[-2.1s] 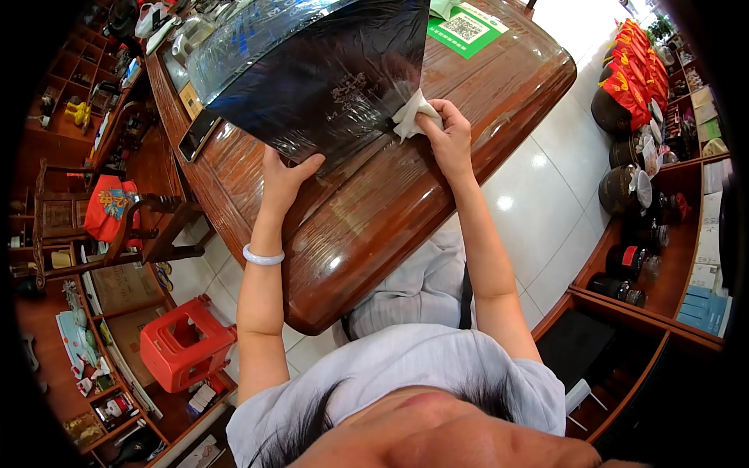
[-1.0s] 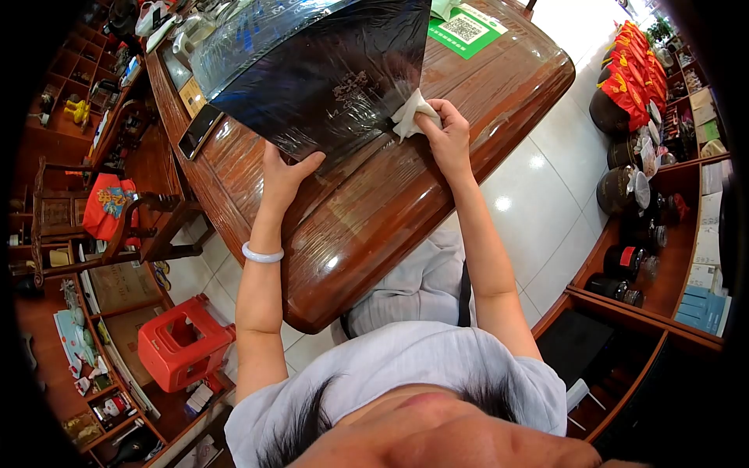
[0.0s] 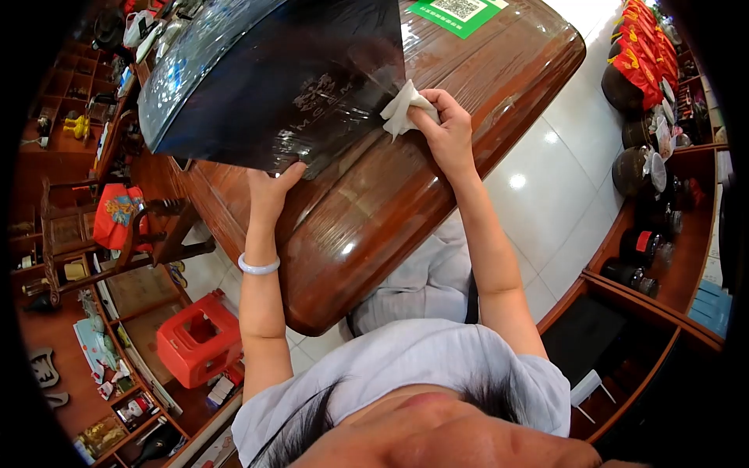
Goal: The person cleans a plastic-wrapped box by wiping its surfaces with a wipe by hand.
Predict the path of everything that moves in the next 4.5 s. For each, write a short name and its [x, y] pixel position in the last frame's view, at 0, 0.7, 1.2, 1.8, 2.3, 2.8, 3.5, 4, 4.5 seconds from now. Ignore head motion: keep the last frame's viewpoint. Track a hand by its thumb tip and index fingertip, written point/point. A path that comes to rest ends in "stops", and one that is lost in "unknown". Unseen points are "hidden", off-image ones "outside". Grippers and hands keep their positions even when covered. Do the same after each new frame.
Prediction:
left hand: [303, 162]/[285, 139] [303, 161]/[287, 139] [306, 160]/[283, 131] stops

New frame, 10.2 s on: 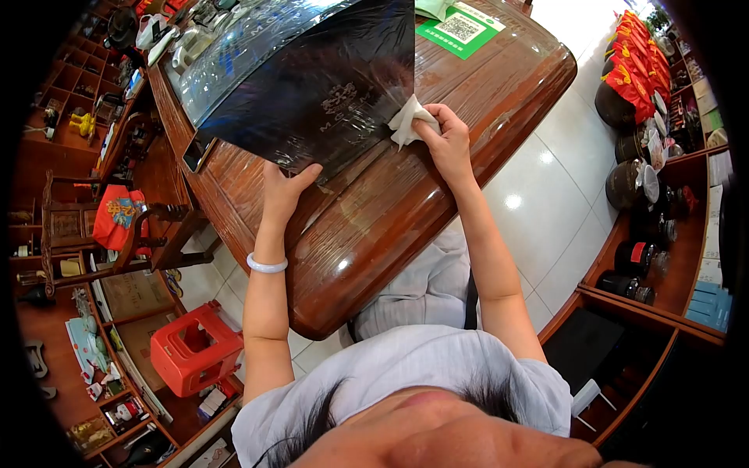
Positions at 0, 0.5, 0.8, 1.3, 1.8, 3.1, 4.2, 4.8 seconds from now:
crumpled white wipe: [408, 121] [409, 121] [390, 127] [367, 132] outside [212, 31] outside [431, 44]
left hand: [320, 165]/[303, 141] [320, 165]/[301, 139] [321, 165]/[296, 135] [321, 164]/[294, 131] [324, 165]/[289, 127] stops
right hand: [415, 120]/[417, 114] [415, 119]/[417, 113] [394, 125]/[401, 116] [372, 127]/[378, 117] outside [213, 41]/[218, 31] outside [424, 30]/[419, 13]

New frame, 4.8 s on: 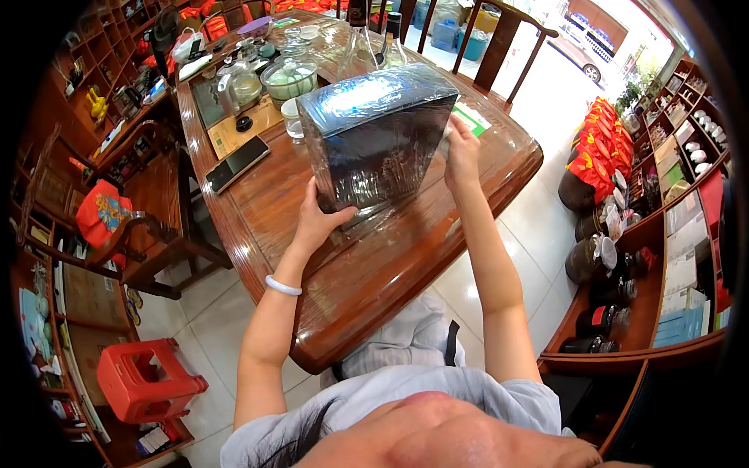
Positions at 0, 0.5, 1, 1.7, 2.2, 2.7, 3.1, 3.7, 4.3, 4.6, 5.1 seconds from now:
crumpled white wipe: [447, 135] [426, 181] [425, 182] [430, 177] [407, 193] [415, 189] [427, 181] [415, 191] [423, 186] [427, 186] [427, 180]
right hand: [445, 124]/[443, 110] [425, 170]/[421, 166] [426, 169]/[422, 165] [432, 170]/[430, 168] [406, 187]/[413, 184] [417, 178]/[422, 180] [430, 170]/[430, 174] [416, 178]/[420, 180] [427, 173]/[426, 178] [435, 169]/[432, 174] [428, 173]/[422, 170]

